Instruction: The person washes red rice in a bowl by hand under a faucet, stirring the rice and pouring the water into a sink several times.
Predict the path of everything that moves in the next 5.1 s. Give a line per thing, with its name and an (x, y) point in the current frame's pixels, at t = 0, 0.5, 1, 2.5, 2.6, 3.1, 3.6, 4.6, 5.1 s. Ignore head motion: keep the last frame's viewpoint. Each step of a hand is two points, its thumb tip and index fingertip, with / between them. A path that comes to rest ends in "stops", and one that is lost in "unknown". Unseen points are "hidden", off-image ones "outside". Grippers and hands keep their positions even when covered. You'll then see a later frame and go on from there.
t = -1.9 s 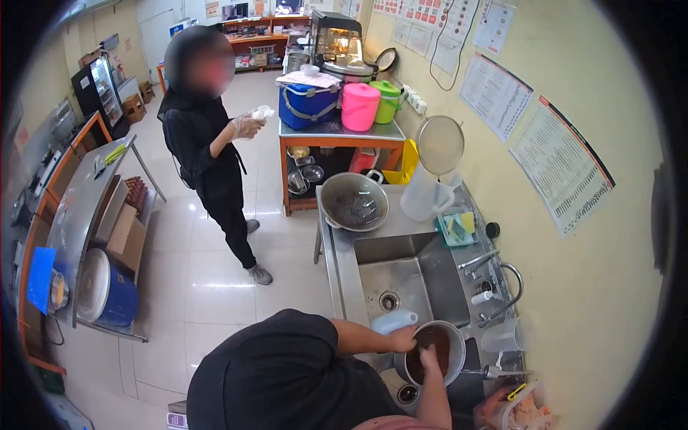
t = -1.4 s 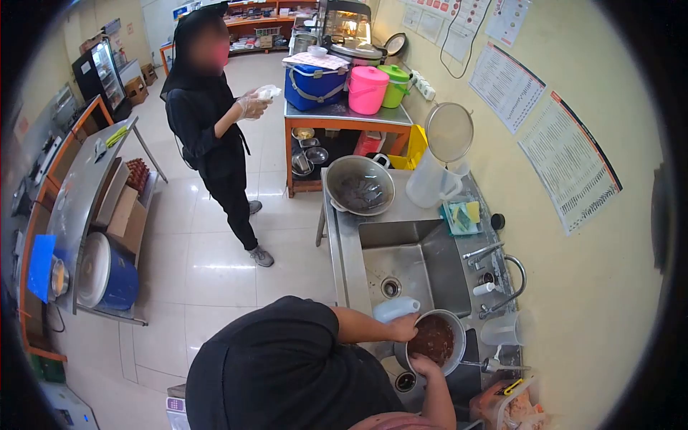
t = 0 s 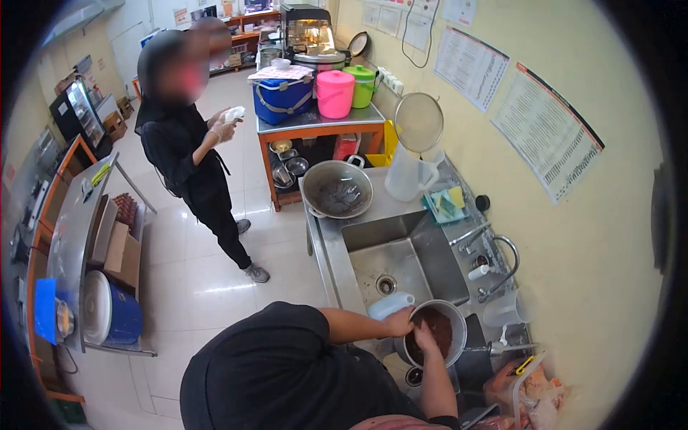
right hand: (412, 326)/(417, 318) (421, 357)/(429, 351) (407, 336)/(408, 329) (414, 327)/(416, 321) (406, 327)/(407, 323) (424, 347)/(432, 343) (407, 332)/(408, 326) (410, 325)/(408, 323) (427, 340)/(433, 335)

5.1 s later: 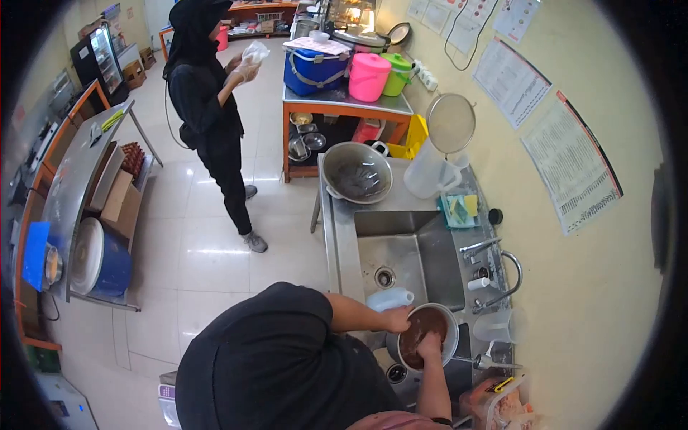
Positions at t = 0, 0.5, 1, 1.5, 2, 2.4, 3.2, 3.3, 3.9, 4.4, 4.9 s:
metal bowl of red rice: (427, 336) (427, 337) (427, 336) (427, 336) (427, 337) (422, 335) (396, 338) (393, 336) (387, 327) (394, 324) (398, 327)
left hand: (408, 323)/(412, 309) (408, 323)/(411, 308) (407, 322)/(411, 310) (406, 322)/(409, 307) (407, 324)/(414, 310) (401, 316)/(409, 303) (380, 313)/(393, 309) (378, 310)/(392, 308) (372, 300)/(384, 304) (380, 299)/(388, 303) (385, 302)/(392, 306)
right hand: (418, 341)/(425, 337) (400, 342)/(400, 338) (416, 325)/(419, 320) (404, 355)/(411, 350) (437, 352)/(444, 345) (464, 362)/(475, 356) (399, 371)/(407, 368) (395, 370)/(403, 368) (391, 355)/(398, 355) (399, 353)/(405, 352) (408, 351)/(413, 351)

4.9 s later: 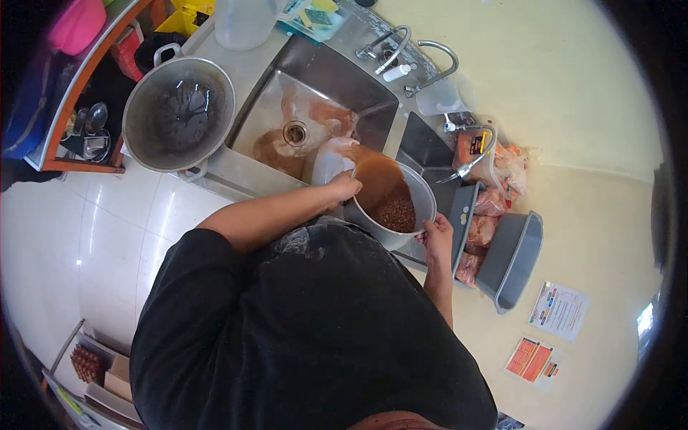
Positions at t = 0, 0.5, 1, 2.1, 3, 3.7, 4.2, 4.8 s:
metal bowl of red rice: (392, 201) (395, 200) (399, 199) (402, 193) (398, 202) (420, 184) (418, 171) (419, 171)
left hand: (356, 188)/(359, 179) (360, 189)/(362, 182) (364, 186)/(363, 182) (364, 182)/(366, 179) (375, 189)/(381, 167) (398, 176)/(398, 160) (395, 170)/(391, 157) (397, 171)/(389, 158)
right hand: (426, 221)/(426, 213) (430, 217)/(429, 208) (435, 211)/(435, 202) (439, 199)/(438, 192) (415, 232)/(419, 223) (475, 163)/(471, 154) (415, 151)/(409, 146) (412, 182)/(413, 167)

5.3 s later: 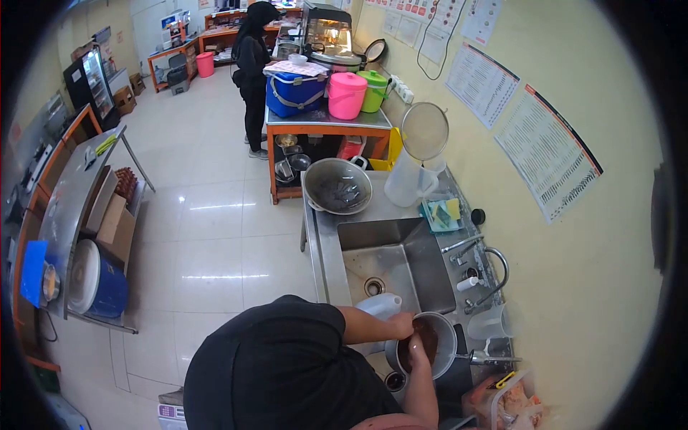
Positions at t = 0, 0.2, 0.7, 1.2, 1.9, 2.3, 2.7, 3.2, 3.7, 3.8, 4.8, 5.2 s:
right hand: (407, 329)/(412, 325) (397, 353)/(403, 354) (416, 329)/(422, 325) (401, 359)/(408, 358) (399, 343)/(400, 340) (413, 352)/(424, 344) (406, 334)/(412, 327) (417, 356)/(426, 348) (401, 348)/(405, 343) (402, 359)/(408, 357) (418, 356)/(425, 347) (409, 330)/(410, 325)

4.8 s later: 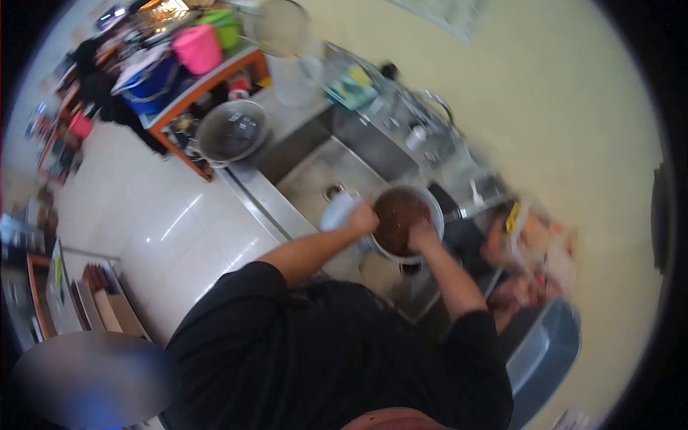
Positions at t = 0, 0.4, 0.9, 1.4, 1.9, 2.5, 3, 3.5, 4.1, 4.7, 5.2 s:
metal bowl of red rice: (406, 223) (407, 223) (406, 224) (405, 227) (380, 245) (358, 251) (351, 248) (343, 242) (312, 219) (303, 209) (297, 206)
left hand: (372, 216)/(370, 205) (374, 213)/(373, 200) (374, 212)/(373, 201) (372, 218)/(372, 207) (349, 233)/(352, 221) (330, 235)/(337, 222) (328, 235)/(337, 218) (321, 230)/(331, 212) (292, 209)/(298, 195) (291, 203)/(298, 190) (285, 199)/(295, 187)
right hand: (409, 238)/(410, 225) (384, 217)/(384, 211) (408, 229)/(411, 222) (380, 244)/(381, 244) (385, 263)/(390, 251) (345, 263)/(365, 245) (347, 261)/(357, 250) (335, 274)/(342, 265) (313, 267)/(309, 258) (292, 247)/(286, 240) (286, 241)/(281, 236)

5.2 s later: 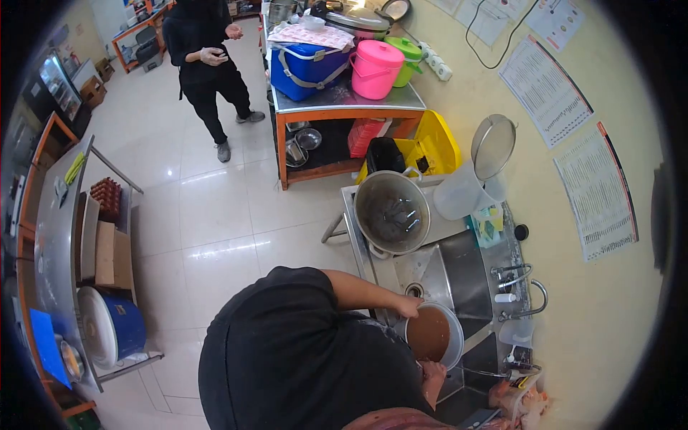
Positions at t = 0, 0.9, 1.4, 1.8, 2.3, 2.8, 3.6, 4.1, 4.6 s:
metal bowl of red rice: (432, 336) (437, 332) (436, 330) (435, 329) (434, 329) (434, 326) (434, 324) (430, 323) (429, 322)
left hand: (415, 316)/(422, 305) (418, 310)/(426, 303) (417, 307)/(423, 303) (416, 306)/(420, 302) (415, 304)/(417, 302) (415, 303)/(415, 305) (413, 300)/(415, 303) stops
right hand: (421, 369)/(421, 364) (427, 358)/(430, 357) (430, 351)/(432, 351) (430, 346)/(433, 346) (430, 341)/(434, 340) (430, 338)/(434, 339) (427, 332)/(433, 333) (422, 327)/(429, 330) (420, 321)/(426, 325)

